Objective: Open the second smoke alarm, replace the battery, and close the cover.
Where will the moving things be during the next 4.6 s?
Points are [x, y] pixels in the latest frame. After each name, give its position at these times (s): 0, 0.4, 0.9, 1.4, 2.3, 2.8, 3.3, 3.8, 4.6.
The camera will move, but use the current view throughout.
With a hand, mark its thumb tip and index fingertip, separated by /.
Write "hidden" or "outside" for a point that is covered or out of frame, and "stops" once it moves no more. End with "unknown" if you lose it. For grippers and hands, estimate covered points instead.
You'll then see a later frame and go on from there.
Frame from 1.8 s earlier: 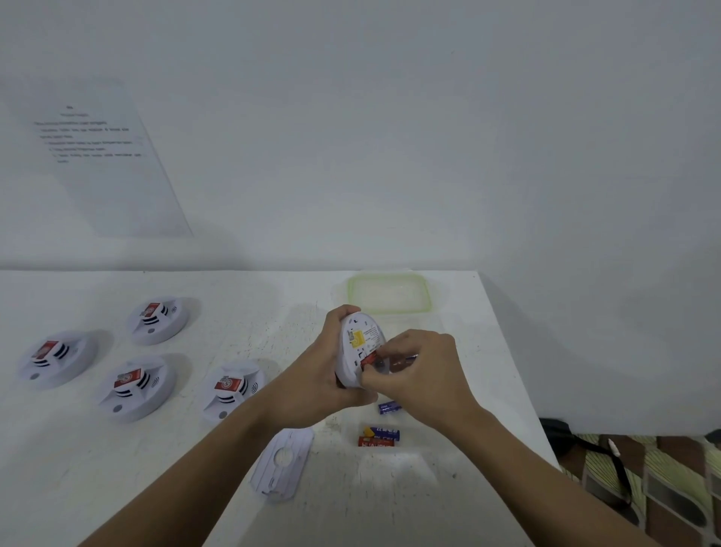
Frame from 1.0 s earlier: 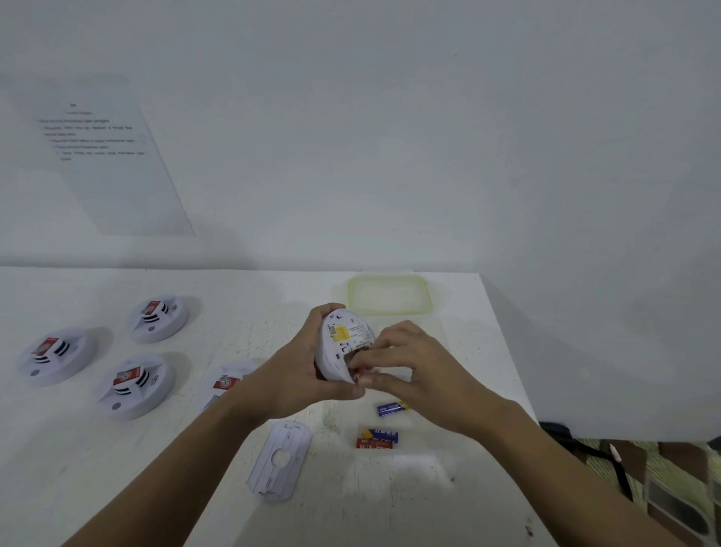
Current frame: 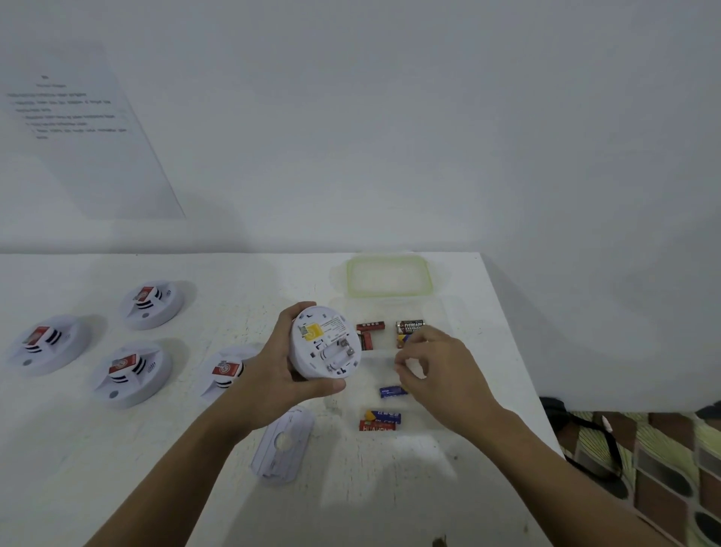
round white smoke alarm: [326, 343] [329, 343] [313, 312] [310, 306] [331, 314] [330, 320] [328, 309] [329, 312] [311, 312]
red AA battery: [415, 383] [425, 407] stops
red AA battery: [371, 326] [371, 326] [371, 326] [369, 326] [366, 314] [350, 333] [346, 322] [344, 329] [323, 324]
left hand: [342, 386]/[322, 308] [344, 386]/[326, 309] [326, 354]/[310, 282] [323, 350]/[307, 276] [351, 364]/[325, 278] [351, 369]/[326, 283] [348, 355]/[323, 272] [348, 359]/[326, 276] [326, 354]/[307, 280]
right hand: [398, 363]/[393, 365] [398, 339]/[396, 343] [383, 318]/[372, 310] [379, 324]/[378, 326] [377, 312]/[382, 306] [362, 328]/[364, 320] [359, 319]/[357, 311] [363, 306]/[356, 325] [363, 343]/[367, 320]

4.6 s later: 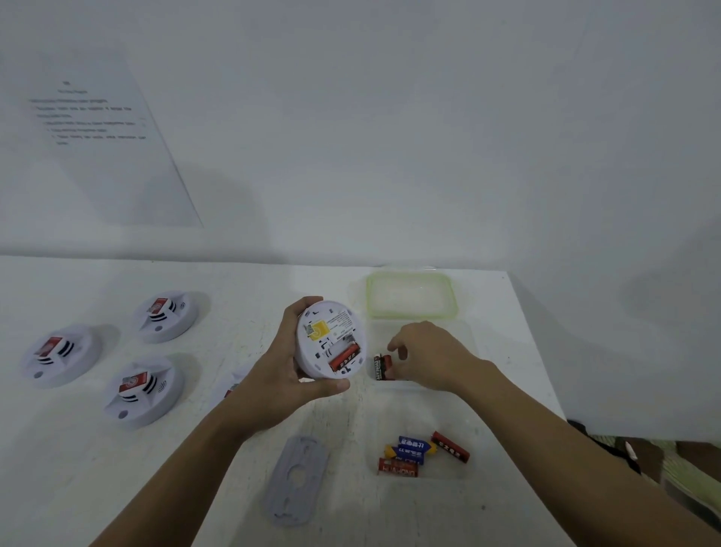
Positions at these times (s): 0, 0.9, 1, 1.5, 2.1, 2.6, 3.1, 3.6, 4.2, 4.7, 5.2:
round white smoke alarm: [331, 341] [344, 342] [343, 344] [338, 360] [350, 365] [303, 377] [211, 399] [210, 395] [229, 368] [233, 349] [237, 340]
white plastic alarm cover: [296, 479] [296, 479] [296, 479] [296, 479] [296, 479] [296, 479] [297, 479] [297, 476] [264, 351] [232, 348] [233, 339]
red AA battery: [345, 358] [360, 359] [359, 363] [352, 388] [361, 392] [322, 400] [232, 416] [228, 415] [249, 387] hidden hidden
red AA battery: [388, 365] [370, 327] [363, 339] [347, 378] [361, 374] [314, 388] [224, 406] [220, 404] [240, 376] hidden hidden
left hand: [347, 387]/[328, 305] [361, 387]/[342, 306] [362, 390]/[344, 311] [361, 412]/[341, 321] [369, 420]/[352, 317] [317, 438]/[302, 329] [229, 461]/[210, 356] [224, 457]/[211, 351] [245, 421]/[227, 326] [251, 394]/[231, 309] [255, 389]/[233, 300]
right hand: [383, 370]/[387, 344] [377, 325]/[375, 311] [369, 340]/[365, 328] [349, 381]/[350, 361] [354, 389]/[380, 345] [328, 368]/[346, 352] [309, 486]/[281, 453] [305, 480]/[291, 444] [275, 341]/[261, 324] [228, 370]/[228, 338] [221, 362]/[246, 315]

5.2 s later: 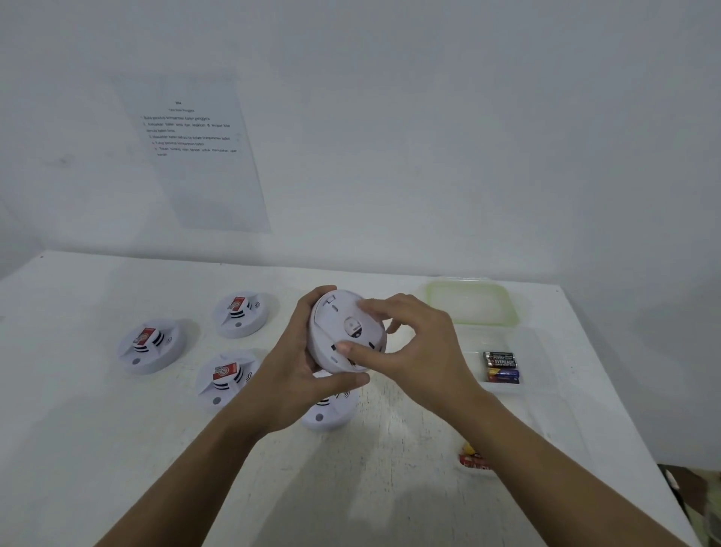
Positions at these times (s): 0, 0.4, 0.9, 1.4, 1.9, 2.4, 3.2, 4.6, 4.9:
round white smoke alarm: [346, 332] [349, 330] [359, 327] [361, 333] [369, 343] [374, 344] [371, 331] [364, 328] [356, 332]
white plastic alarm cover: [350, 329] [355, 328] [366, 326] [371, 331] [382, 341] [387, 342] [381, 330] [385, 326] hidden
left hand: [364, 377]/[340, 296] [367, 375]/[341, 294] [379, 369]/[349, 288] [382, 381]/[356, 293] [389, 384]/[379, 300] [393, 385]/[382, 301] [395, 370]/[367, 288] [393, 375]/[365, 283] [388, 381]/[358, 288]
right hand: [341, 348]/[358, 309] [345, 348]/[359, 305] [358, 350]/[374, 297] [357, 352]/[374, 304] [366, 344]/[388, 325] [364, 336]/[396, 335] [361, 328]/[368, 303] [379, 303]/[373, 290] [371, 310]/[355, 300]

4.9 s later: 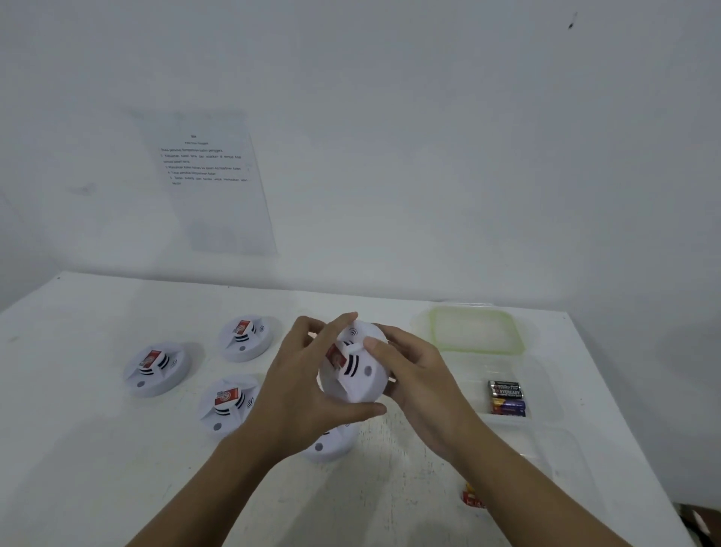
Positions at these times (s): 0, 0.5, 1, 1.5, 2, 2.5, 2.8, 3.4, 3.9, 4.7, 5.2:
round white smoke alarm: [355, 362] [310, 335] [276, 323] [268, 329] [263, 331] [264, 341] [265, 337] [267, 332] [272, 333] [284, 337] [283, 335]
left hand: [386, 414]/[358, 317] [314, 382]/[292, 301] [267, 353]/[258, 296] [265, 352]/[260, 292] [262, 357]/[262, 303] [266, 368]/[267, 318] [267, 364]/[268, 312] [270, 358]/[270, 307] [272, 360]/[275, 308] [284, 366]/[284, 314] [282, 364]/[283, 311]
right hand: [370, 340]/[355, 329] [347, 336]/[337, 305] [299, 334]/[307, 296] [271, 372]/[294, 302] [267, 372]/[291, 309] [273, 380]/[289, 316] [272, 374]/[290, 312] [274, 369]/[294, 308] [280, 371]/[297, 309] [290, 372]/[306, 316] [296, 367]/[307, 313]

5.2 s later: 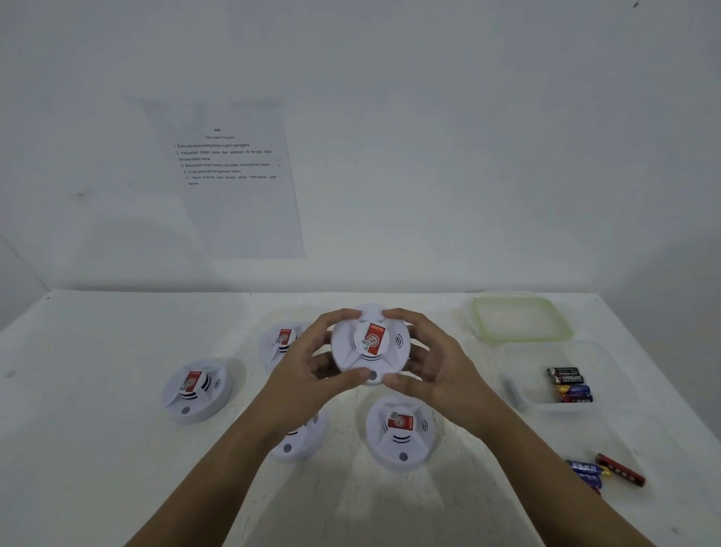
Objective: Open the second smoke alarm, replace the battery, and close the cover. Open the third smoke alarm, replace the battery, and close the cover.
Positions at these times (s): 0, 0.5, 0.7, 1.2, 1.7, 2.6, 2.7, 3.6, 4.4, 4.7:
round white smoke alarm: [283, 343] [283, 343] [283, 343] [283, 343] [283, 343] [287, 343] [289, 345] [302, 317] [404, 365] [452, 379]
white plastic alarm cover: hidden hidden hidden hidden hidden hidden hidden hidden [412, 364] [464, 378]
left hand: [373, 376]/[361, 318] [370, 367]/[365, 316] [373, 360]/[367, 311] [376, 349]/[372, 313] [374, 348]/[375, 328] [285, 353]/[280, 325] [290, 354]/[283, 324] [301, 331]/[296, 298] [418, 423]/[394, 319] [503, 450]/[443, 335]
right hand: [384, 378]/[385, 318] [390, 365]/[392, 318] [390, 361]/[394, 316] [383, 351]/[393, 326] [379, 356]/[391, 336] [304, 337]/[305, 325] [305, 336]/[306, 323] [312, 301]/[310, 287] [413, 345]/[419, 316] [471, 366]/[468, 338]

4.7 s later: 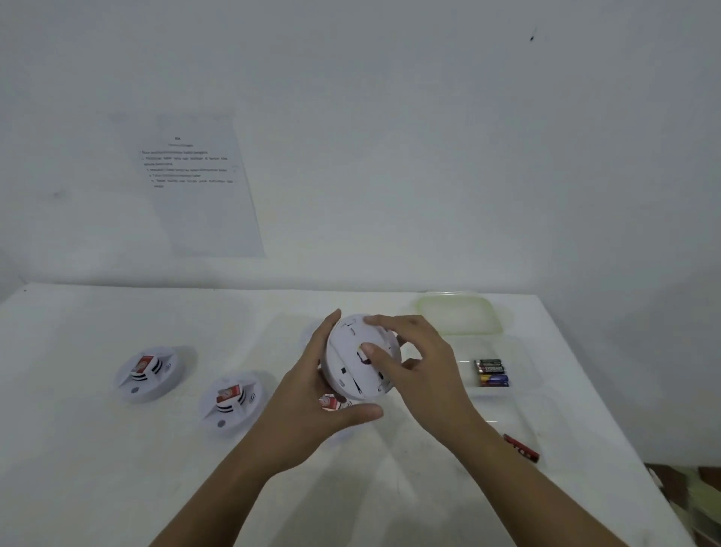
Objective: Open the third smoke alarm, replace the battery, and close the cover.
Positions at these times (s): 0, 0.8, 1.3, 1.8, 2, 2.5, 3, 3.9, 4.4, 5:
round white smoke alarm: [359, 358] [396, 399] [387, 398] [335, 398] [322, 390] [354, 383] [414, 364] [459, 380] [430, 388] [447, 384]
white plastic alarm cover: [364, 355] [402, 394] [411, 390] [410, 390] [401, 427] [394, 468] stops
black Eveready battery: hidden hidden [405, 423] [357, 418] [345, 410] [378, 400] [443, 381] [489, 398] [485, 427] [489, 444]
dark red AA battery: hidden hidden [396, 410] [348, 406] [335, 398] [367, 388] [430, 371] [477, 387] [445, 393] [464, 390]
left hand: [382, 412]/[347, 317] [426, 450]/[402, 365] [415, 443]/[394, 357] [367, 450]/[331, 363] [355, 443]/[316, 359] [379, 437]/[348, 345] [440, 415]/[410, 336] [491, 425]/[455, 343] [456, 437]/[431, 359] [479, 434]/[449, 352]
right hand: [368, 344]/[368, 320] [390, 405]/[406, 367] [389, 383]/[398, 369] [429, 373]/[421, 350] [410, 409]/[396, 400] [410, 384]/[397, 380] [449, 364]/[450, 368] [488, 374]/[500, 376] [483, 405]/[492, 414] [456, 404]/[461, 375]

